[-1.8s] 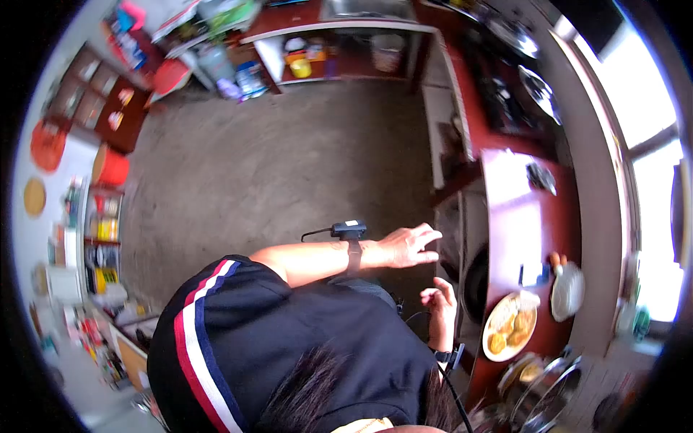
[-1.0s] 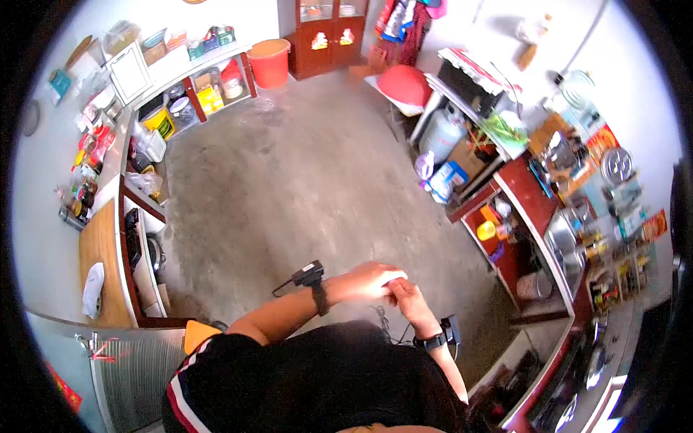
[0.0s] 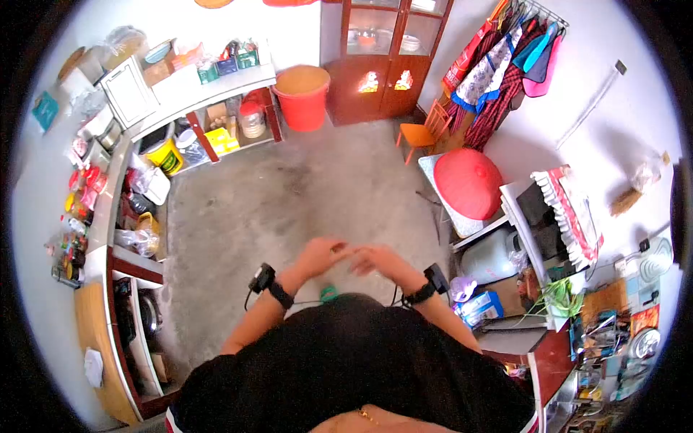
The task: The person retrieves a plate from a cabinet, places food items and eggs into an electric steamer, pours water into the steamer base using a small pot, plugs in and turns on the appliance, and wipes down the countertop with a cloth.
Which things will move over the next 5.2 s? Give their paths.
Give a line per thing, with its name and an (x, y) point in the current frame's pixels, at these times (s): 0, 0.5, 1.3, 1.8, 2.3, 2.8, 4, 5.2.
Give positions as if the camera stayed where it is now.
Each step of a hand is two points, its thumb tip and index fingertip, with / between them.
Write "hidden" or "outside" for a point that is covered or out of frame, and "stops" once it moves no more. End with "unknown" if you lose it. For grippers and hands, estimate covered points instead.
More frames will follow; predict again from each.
wood-framed mesh cabinet door: (371, 25) (371, 25) (371, 25) outside outside (383, 0) (352, 21) outside
round stainless steel plate: hidden hidden hidden hidden hidden (388, 12) hidden (416, 49)
left hand: (348, 251)/(343, 243) (377, 105)/(375, 105) (397, 29)/(396, 27) (408, 9)/(408, 3) (411, 12)/(409, 10) (388, 16)/(388, 16) (367, 29)/(361, 34) (403, 14)/(401, 12)
right hand: (360, 249)/(350, 251) (419, 120)/(414, 127) (425, 53)/(422, 55) (417, 38)/(415, 40) (414, 36)/(412, 38) (384, 33)/(382, 35) (365, 26)/(366, 27) (429, 56)/(430, 56)

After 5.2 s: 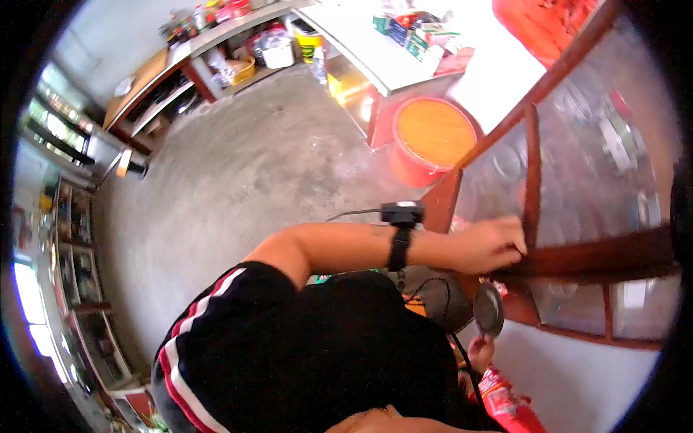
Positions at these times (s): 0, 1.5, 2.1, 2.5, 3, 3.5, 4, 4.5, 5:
wood-framed mesh cabinet door: (547, 179) (147, 106) hidden hidden hidden hidden hidden hidden hidden
round stainless steel plate: (489, 310) (123, 167) (79, 172) (58, 199) (51, 218) (43, 238) (46, 287) (50, 309) (51, 317)
left hand: (515, 260)/(519, 252) (151, 179)/(154, 180) (93, 191)/(98, 191) (68, 209)/(73, 207) (57, 226)/(59, 225) (49, 247)/(51, 248) (53, 296)/(53, 297) (58, 317)/(59, 318) (59, 325)/(61, 327)
right hand: (489, 335)/(488, 338) (169, 151)/(170, 151) (103, 157)/(103, 158) (75, 181)/(75, 183) (60, 204)/(62, 205) (50, 230)/(51, 233) (48, 269)/(49, 270) (52, 295)/(53, 296) (58, 310)/(57, 310)

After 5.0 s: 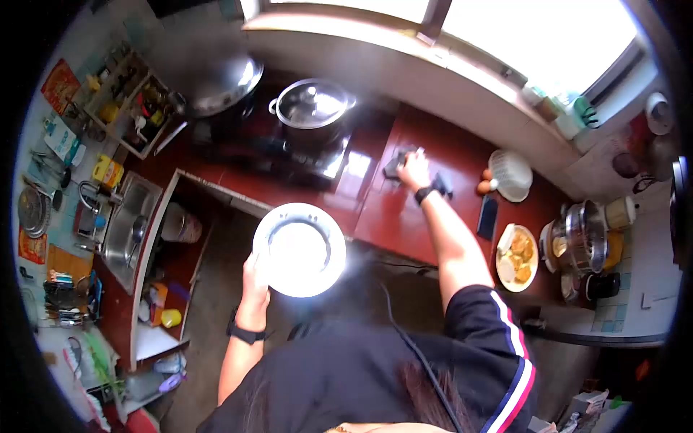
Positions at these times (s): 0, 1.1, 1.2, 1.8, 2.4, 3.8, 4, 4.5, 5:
round stainless steel plate: (299, 249) (348, 225) (350, 228) (354, 216) (344, 208) (479, 253) (550, 280) (606, 248) (585, 231)
gray cleaning cloth: (397, 166) (371, 190) (336, 187) (341, 204) (343, 219) (394, 185) stops
left hand: (264, 249)/(270, 241) (325, 213)/(329, 199) (326, 213)/(330, 202) (317, 191)/(330, 192) (309, 186)/(316, 186) (483, 245)/(487, 243) (543, 273)/(540, 272) (521, 256)/(519, 254) (510, 243)/(501, 233)
right hand: (403, 165)/(409, 153) (369, 199)/(367, 179) (333, 202)/(330, 184) (344, 218)/(340, 195) (349, 238)/(335, 220) (522, 298)/(519, 290) (570, 321)/(570, 315) (615, 269)/(613, 268) (603, 246)/(599, 249)

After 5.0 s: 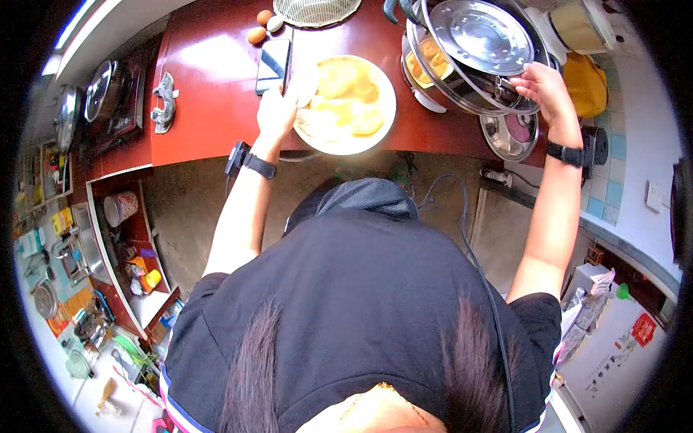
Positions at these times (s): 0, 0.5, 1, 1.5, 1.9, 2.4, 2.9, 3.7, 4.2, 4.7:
round stainless steel plate: (481, 37) (460, 37) stops
plump greenish dumpling: (331, 80) (339, 77) (347, 73) (325, 48) (485, 50) (467, 47) stops
long greenish dumpling: (361, 86) (361, 86) (361, 86) (361, 86) (361, 86) (361, 86) (361, 86) (395, 11) (505, 25) (466, 21)
left hand: (294, 93)/(279, 84) (348, 89)/(334, 73) (355, 78)/(335, 67) (325, 43)/(325, 44) (494, 45)/(474, 40) (352, 81)/(351, 76) (341, 107)/(349, 97) (404, 17)/outside (513, 24)/(523, 17) (375, 83)/(371, 75)
right hand: (527, 62)/(520, 68) (553, 82)/(545, 69) (561, 97)/(552, 86) (572, 94)/(560, 83) (574, 99)/(563, 88) (570, 115)/(560, 104) (549, 121)/(538, 112) (561, 126)/(551, 116) (575, 145)/(566, 134) (557, 140)/(548, 132)

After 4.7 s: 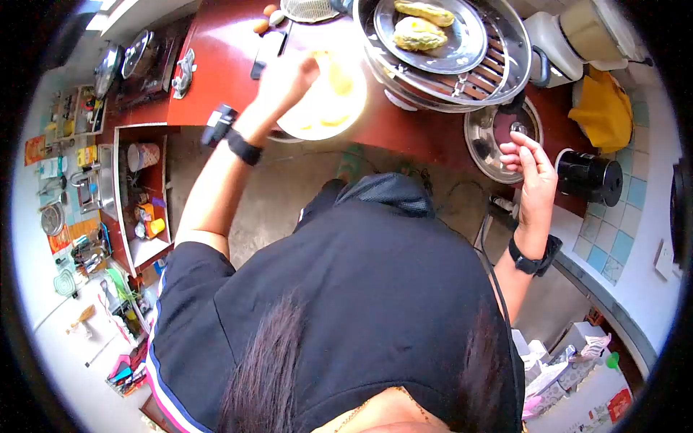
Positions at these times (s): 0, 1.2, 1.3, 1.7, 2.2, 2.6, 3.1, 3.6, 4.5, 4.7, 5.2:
small golden-yellow dumpling: (335, 110) (461, 45) (458, 34) (455, 35) (459, 40) (466, 39) (449, 36) stops
browned orange dumpling: (340, 79) (340, 79) (340, 79) (340, 79) (340, 79) (340, 79) (336, 73) (302, 56) outside stops
left hand: (317, 72)/(315, 65) (458, 48)/(438, 32) (461, 40)/(439, 24) (447, 27)/(427, 10) (450, 41)/(431, 24) (463, 44)/(467, 20) (338, 78)/(323, 67) (315, 57)/(302, 47) unknown
right hand: (523, 146)/(514, 135) (541, 122)/(528, 109) (545, 122)/(531, 109) (532, 101)/(517, 89) (537, 116)/(522, 104) (543, 131)/(531, 119) (519, 129)/(508, 119) (528, 142)/(517, 131) unknown

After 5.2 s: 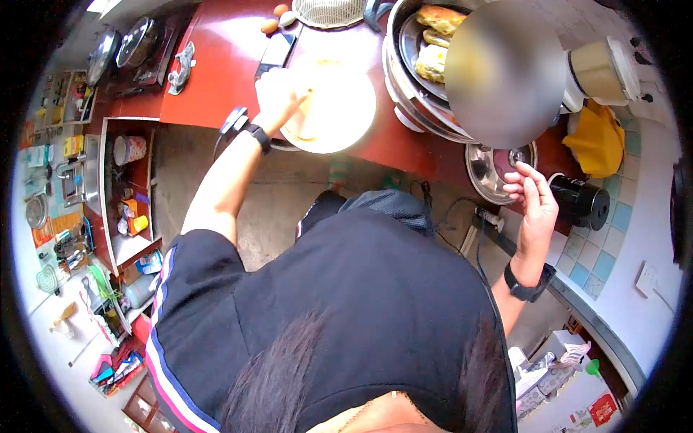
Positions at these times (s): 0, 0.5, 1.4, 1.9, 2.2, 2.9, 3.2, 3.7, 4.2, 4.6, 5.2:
white steamed bun slice: (292, 91) (490, 80) (456, 113) stops
white steamed bun slice: (306, 126) (306, 126) (303, 125) (301, 115) (300, 109) (510, 92) (506, 111) stops
three eggs: (278, 18) (278, 18) (278, 18) (278, 18) (278, 18) (278, 18) (278, 18) (278, 18) (284, 11) outside (528, 81)
left hand: (305, 88)/(288, 81) (456, 92)/(454, 60) (304, 112)/(289, 109) (318, 118)/(301, 111) (312, 108)/(297, 108) (503, 112)/(500, 81) (506, 61)/(491, 43) (286, 26)/(279, 10) (294, 18)/(290, 6) outside (533, 100)/(533, 76)
right hand: (529, 177)/(520, 164) (546, 187)/(537, 175) (536, 187)/(529, 175) (526, 180)/(517, 167) (530, 181)/(522, 170) (548, 195)/(541, 184) (550, 203)/(543, 192) (521, 195)/(514, 186) (513, 194)/(507, 185) (521, 190)/(514, 179) (554, 225)/(548, 215)

